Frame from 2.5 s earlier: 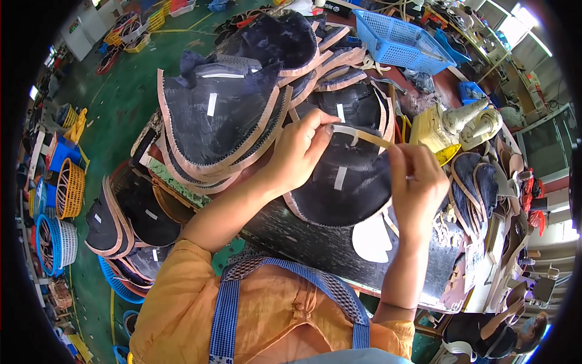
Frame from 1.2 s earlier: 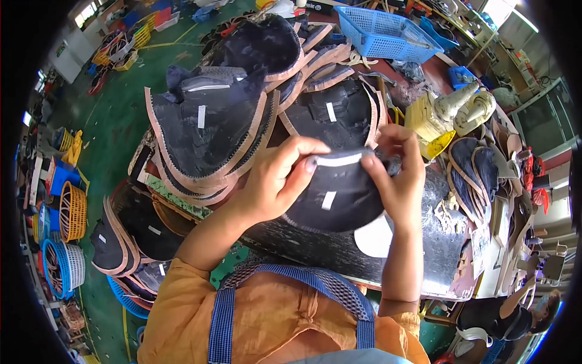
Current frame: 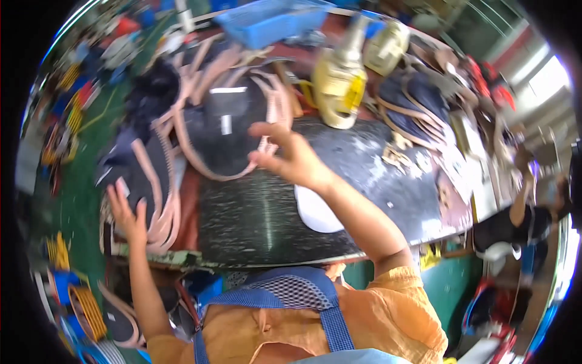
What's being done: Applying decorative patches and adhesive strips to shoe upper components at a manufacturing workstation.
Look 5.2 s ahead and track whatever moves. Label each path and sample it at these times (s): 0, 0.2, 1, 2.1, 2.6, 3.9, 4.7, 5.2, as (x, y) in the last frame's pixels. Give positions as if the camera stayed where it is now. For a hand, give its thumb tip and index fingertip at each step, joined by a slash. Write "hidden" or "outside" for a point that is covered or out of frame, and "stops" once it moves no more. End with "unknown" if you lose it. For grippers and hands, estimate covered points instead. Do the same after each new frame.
stack of navy shoe uppers: (414, 106) (414, 106) (407, 116) (249, 32) (186, 93) (192, 90) (195, 62) (195, 62)
left hand: (139, 200)/(117, 183) (136, 197)/(118, 181) (145, 210)/(122, 191) (62, 153)/(55, 142) (170, 124)/(147, 88) (168, 63)/(159, 85) outside unknown
right hand: (261, 156)/(262, 128) (442, 140)/(432, 140) (442, 134)/(431, 131) outside/(308, 4) (253, 54)/(253, 66) (231, 43)/(229, 54) (402, 240)/(396, 241) (446, 198)/(443, 198)

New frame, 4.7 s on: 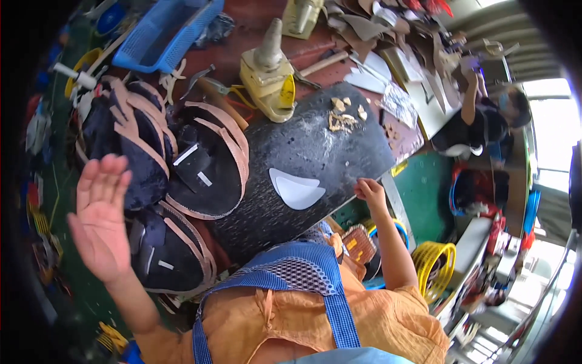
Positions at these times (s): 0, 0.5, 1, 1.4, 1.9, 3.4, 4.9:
stack of white crescent pieces: (368, 75) (368, 75) (368, 75) (368, 74) (368, 69) (405, 61) (332, 222)
left hand: (62, 221)/(93, 164) (493, 265)/(495, 287) (378, 126)/(377, 123) (367, 84)/(346, 90) (357, 78)/(355, 78) (369, 78)/(355, 62) (338, 239)/(337, 231)
right hand: (361, 181)/(358, 181) (390, 130)/(388, 129) (364, 73)/(375, 60) (361, 80)/(369, 65) (360, 83)/(363, 73) (386, 70)/(386, 64) (357, 177)/(356, 174)

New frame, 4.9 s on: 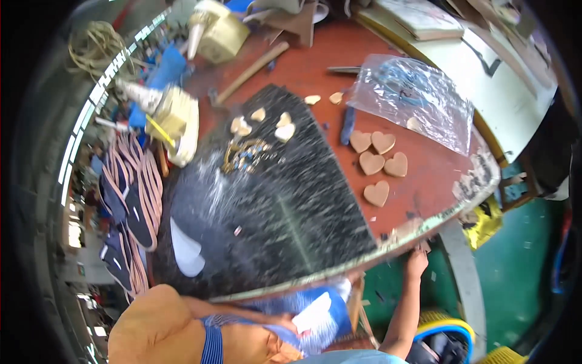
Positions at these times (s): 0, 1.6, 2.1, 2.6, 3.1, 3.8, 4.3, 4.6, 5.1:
stack of white crescent pieces: (312, 314) outside (168, 327) (172, 312) (171, 315) (147, 310) (212, 246) (245, 236) (230, 258)
pair of white crescent pieces: (186, 249) (205, 232) (245, 87) (234, 87) stops
glue-stained wooden board: hidden (107, 295) (107, 295) (107, 295) (107, 295) (107, 295) (107, 295) (174, 275) (237, 266)
clear plastic film: hidden (235, 339) (235, 339) (351, 172) (412, 299) hidden hidden hidden (477, 297)
left hand: (299, 340)/(316, 328) outside (159, 309)/(173, 304) (165, 308)/(177, 305) (165, 309)/(178, 306) (134, 307)/(144, 284) (187, 280)/(173, 248) (192, 279)/(173, 252) (170, 265)/(161, 245)
right hand: (414, 248)/(415, 242) (212, 248)/(211, 216) (264, 84)/(256, 54) (292, 222)/(297, 212) (365, 335)/(356, 304) (214, 272)/(206, 253) (195, 247)/(208, 238) (240, 252)/(245, 205) (215, 287)/(205, 249)

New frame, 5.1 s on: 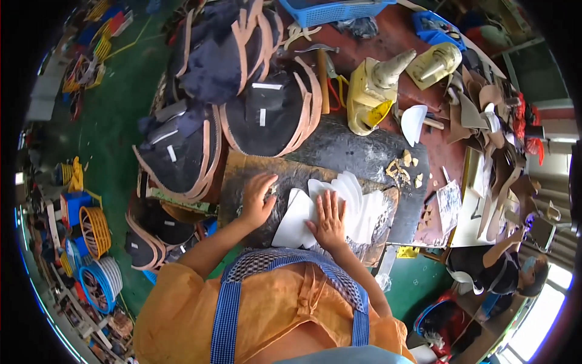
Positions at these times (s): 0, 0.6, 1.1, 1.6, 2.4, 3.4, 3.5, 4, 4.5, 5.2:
blue plastic basket: (336, 9) outside outside (502, 183) (516, 211) (338, 67) (298, 61) (311, 5) (337, 65) (337, 65)
bunch of brown strips: hidden hidden outside (455, 159) (444, 155) (442, 150) (439, 157) stops
left hand: (273, 194)/(277, 174) (280, 8)/(284, 10) outside (452, 147)/(453, 138) (456, 180)/(459, 176) (147, 195)/(146, 167) (134, 179)/(139, 156) (218, 34)/(228, 32) (291, 89)/(290, 80) (292, 205)/(293, 189)
right hand: (307, 224)/(321, 197) (299, 230)/(315, 199) (352, 209)/(374, 184) (462, 199)/(494, 176) (460, 178)/(474, 166) (444, 175)/(457, 165) (431, 190)/(442, 177) (351, 237)/(360, 222) (351, 233)/(361, 221) (378, 111)/(382, 109)

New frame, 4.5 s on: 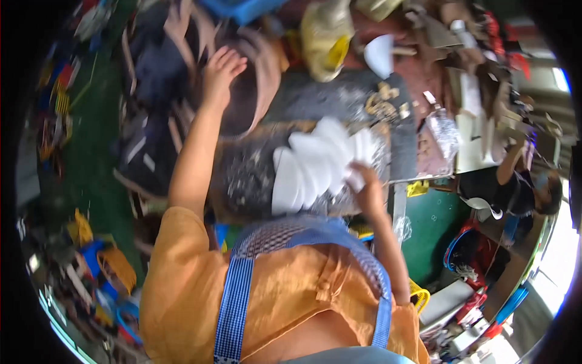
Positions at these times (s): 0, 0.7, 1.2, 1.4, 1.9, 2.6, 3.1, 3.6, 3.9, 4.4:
yellow glue brush: (338, 52) (326, 57) (294, 154) (265, 159) (293, 192) (251, 202) (330, 121) (284, 160) (301, 200) (329, 128)
single white crescent piece: (286, 182) (280, 191) (272, 182) (275, 181) (252, 169) (245, 190) hidden hidden hidden hidden
single white crescent piece: hidden hidden hidden hidden (293, 188) (293, 188) (293, 188) (293, 188) (286, 189) (278, 185)
left hand: (233, 59)/(231, 51) (276, 170)/(270, 154) (252, 152)/(255, 148) (254, 151)/(258, 148) (234, 152)/(237, 148) (260, 221)/(258, 220) (156, 109)/(155, 104) (249, 115)/(252, 106) (276, 179)/(278, 159) (260, 172)/(259, 166)
right hand: (346, 179)/(351, 163) (329, 47)/(333, 45) (305, 140)/(301, 137) (278, 158)/(272, 155) (302, 185)/(298, 184) (258, 186)/(255, 185) (338, 118)/(333, 122) (295, 165)/(288, 159) (313, 199)/(302, 196) (330, 143)/(325, 148)

